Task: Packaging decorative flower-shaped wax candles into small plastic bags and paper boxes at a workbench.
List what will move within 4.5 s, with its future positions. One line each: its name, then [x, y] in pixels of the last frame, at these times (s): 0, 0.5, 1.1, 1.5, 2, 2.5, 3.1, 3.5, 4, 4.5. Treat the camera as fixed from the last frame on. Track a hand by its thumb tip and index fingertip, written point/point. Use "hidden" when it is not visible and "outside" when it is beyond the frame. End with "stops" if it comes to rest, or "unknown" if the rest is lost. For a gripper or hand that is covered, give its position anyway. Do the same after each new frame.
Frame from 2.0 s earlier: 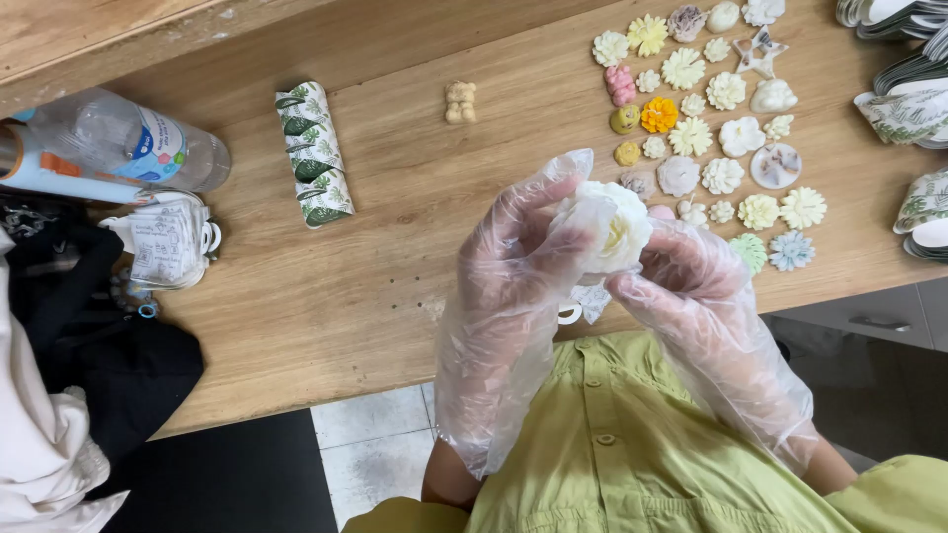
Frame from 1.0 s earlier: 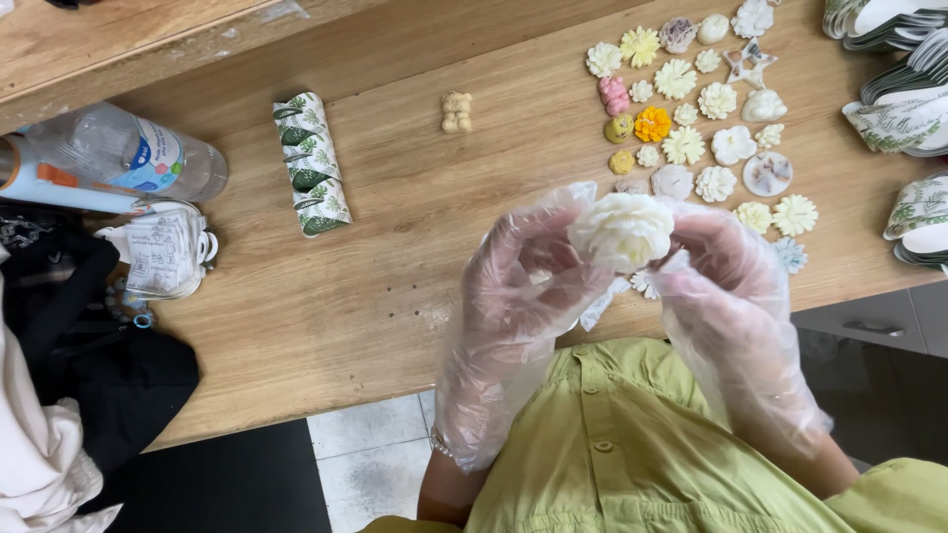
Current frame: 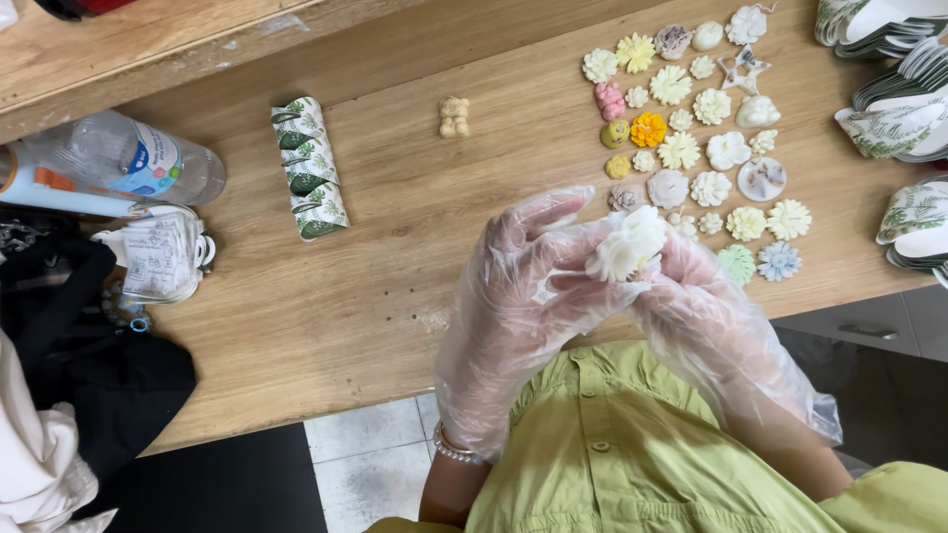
white peony-shaped wax candle: [627, 244] [598, 209] [548, 118] [552, 97] [549, 82] stops
empty printed plastic bag: [582, 296] [582, 296] [582, 296] [582, 296] [582, 296] [582, 296] [588, 306] [573, 306] [549, 298] [549, 322]
left hand: [632, 293]/[610, 225] [565, 203]/[590, 189] [549, 108]/[544, 100] [563, 87]/[543, 82] [555, 70]/[522, 68] [529, 154]/[523, 148] [589, 348]/[582, 284] [573, 329]/[584, 304] [516, 319]/[521, 291] [497, 304]/[498, 309]
right hand: [640, 282]/[603, 256] [619, 261]/[596, 270] [729, 303]/[707, 296] [778, 340]/[760, 333] [774, 333]/[755, 319] [726, 301]/[713, 289] [632, 303]/[628, 275] [614, 323]/[618, 298] [602, 322]/[607, 291] [568, 283]/[567, 292]

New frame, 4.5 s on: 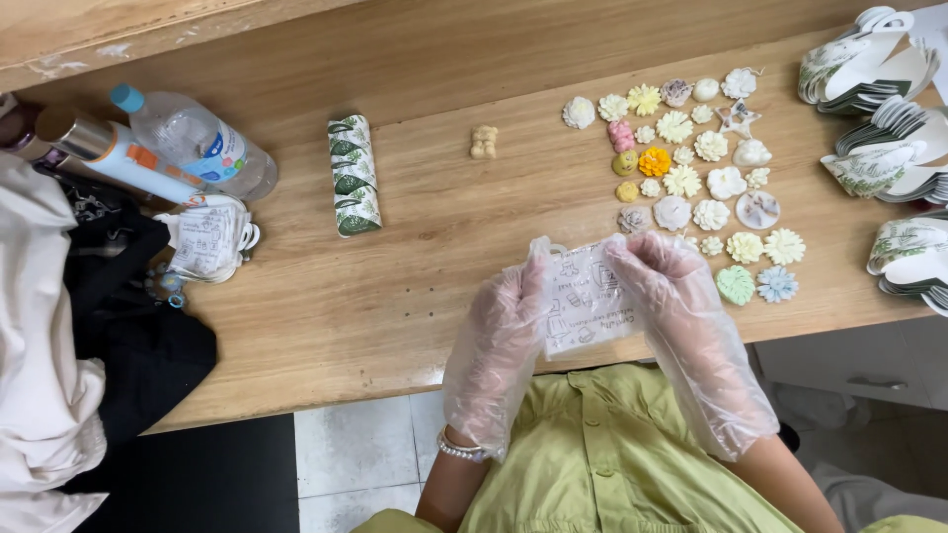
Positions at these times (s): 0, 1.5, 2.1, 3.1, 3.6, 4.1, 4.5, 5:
empty printed plastic bag: [587, 298] [593, 292] [567, 248] [577, 264] outside hidden hidden hidden
left hand: [537, 281]/[534, 290] [617, 254]/[567, 203] [537, 227]/[513, 202] [522, 225]/[525, 221] [508, 275]/[520, 272] [495, 289]/[495, 290] [516, 294]/[513, 293] [520, 293]/[520, 286]
right hand: [610, 254]/[608, 264] [605, 258]/[614, 237] [597, 257]/[596, 258] [600, 278]/[631, 211] outside outside outside outside

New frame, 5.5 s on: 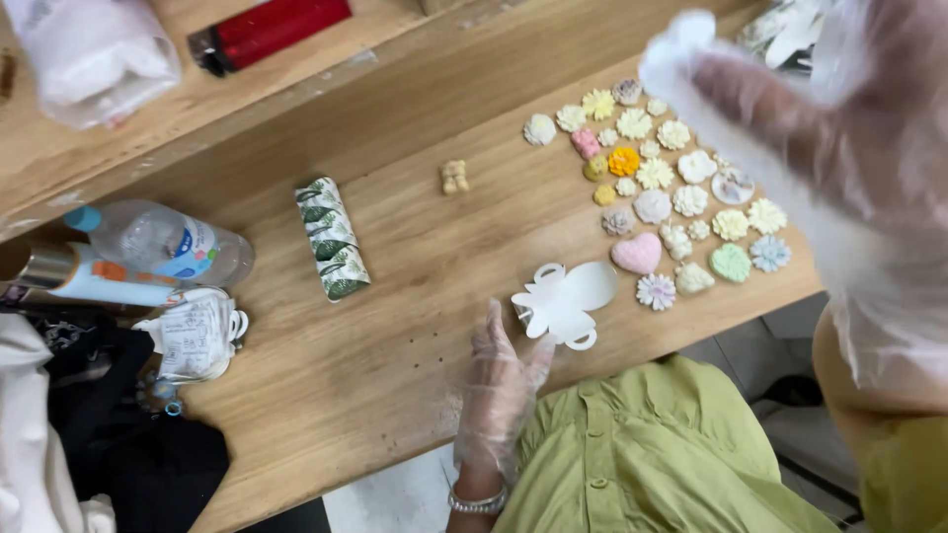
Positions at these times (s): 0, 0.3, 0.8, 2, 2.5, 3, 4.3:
unfolded leaf-print paper box: [563, 302] [563, 302] [632, 307] [925, 219] [912, 218] [912, 217] [903, 203]
left hand: [552, 342]/[492, 302] [564, 343]/[516, 300] [556, 310]/[541, 281] [737, 287]/[742, 267] [735, 287]/[737, 270] [732, 290]/[731, 274] [765, 305]/[763, 292]

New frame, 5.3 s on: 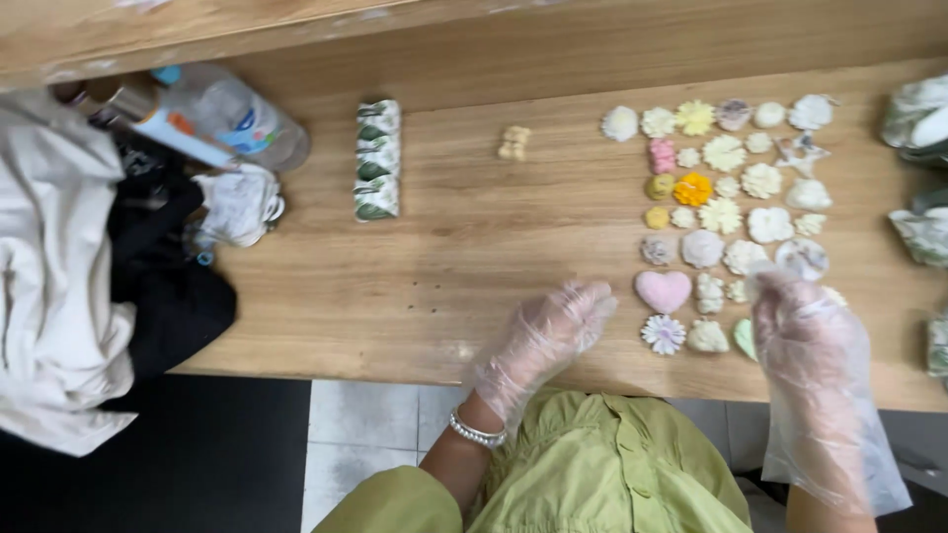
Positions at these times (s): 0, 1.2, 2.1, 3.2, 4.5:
folded leaf-print paper gift box: [376, 200] [499, 274] [573, 309] hidden [566, 316]
left hand: [604, 315]/[605, 294] [498, 280]/[491, 252] [574, 337]/[578, 278] [593, 328]/[599, 271] [568, 346]/[570, 291]
right hand: [782, 279]/[781, 273] [531, 326]/[549, 292] [590, 307]/[597, 286] [600, 299]/[600, 305] [592, 303]/[591, 291]

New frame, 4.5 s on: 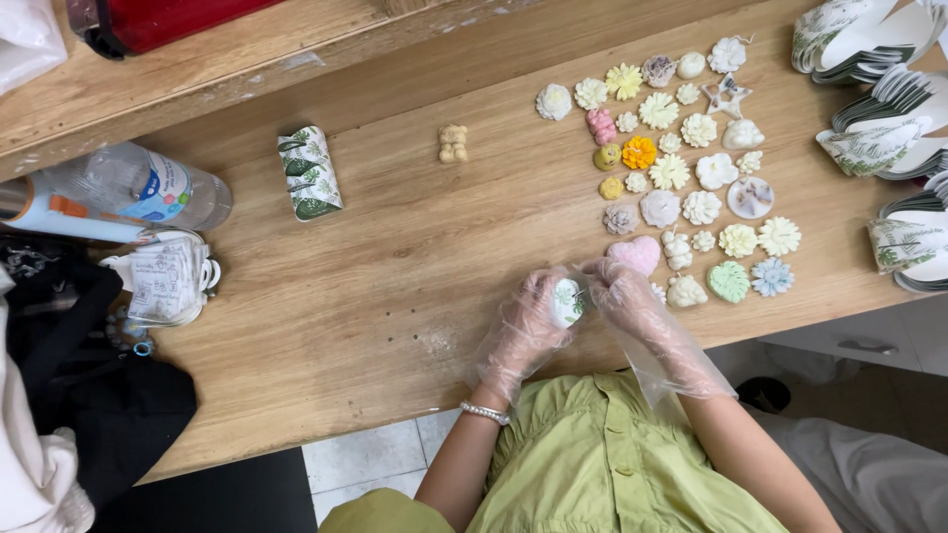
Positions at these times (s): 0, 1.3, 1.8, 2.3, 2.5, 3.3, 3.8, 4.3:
folded leaf-print paper gift box: [566, 301] [535, 304] [553, 334] [547, 328] [548, 324] [546, 292] [548, 276] [530, 278]
left hand: [574, 330]/[563, 275] [520, 308]/[529, 281] [541, 315]/[544, 281] [541, 316]/[551, 296] [545, 310]/[548, 300] [491, 268]/[485, 259] [564, 310]/[551, 297] [533, 357]/[531, 318]
right hand: [589, 281]/[584, 269] [555, 297]/[549, 280] [556, 319]/[562, 310] [568, 314]/[564, 316] [562, 318]/[557, 316] [582, 269]/[583, 268] [570, 266]/[571, 267] [561, 251]/[566, 245]

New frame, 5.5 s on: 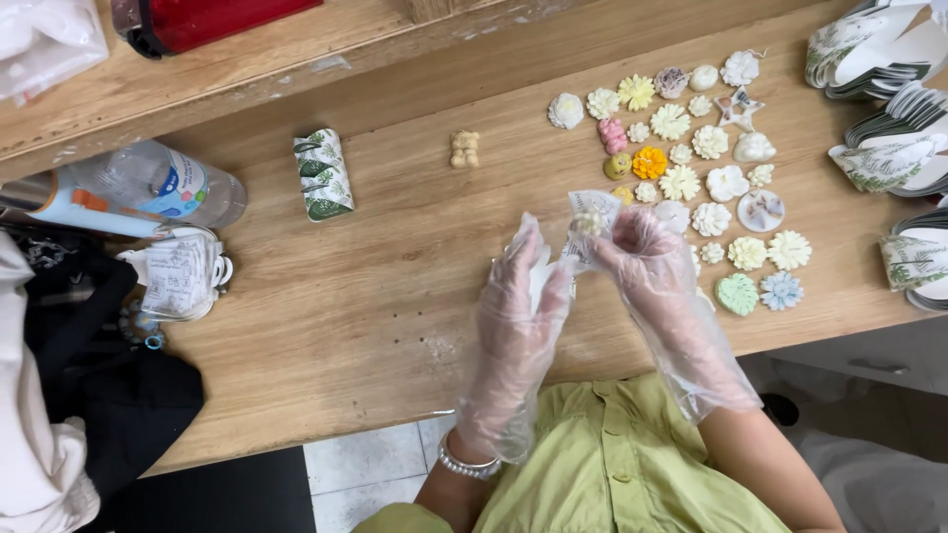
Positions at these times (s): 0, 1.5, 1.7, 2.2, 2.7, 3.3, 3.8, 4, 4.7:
printed plastic bag with small wax flower: [591, 227] [610, 290] [595, 264] [601, 280] [596, 286] [579, 266] [576, 268] [580, 279] [621, 246]
left hand: [565, 274]/[537, 228] [582, 289]/[570, 259] [586, 257]/[562, 241] [624, 281]/[615, 251] [580, 287]/[561, 244] [528, 226]/[562, 226] [540, 247]/[541, 195] [519, 252]/[524, 205] [559, 265]/[551, 216]
right hand: [589, 242]/[595, 230] [643, 234]/[649, 238] [664, 237]/[684, 216] [624, 264]/[614, 249] [648, 231]/[630, 250] [603, 303]/[601, 286] [603, 297]/[606, 278] [623, 296]/[623, 279] [663, 267]/[705, 243]

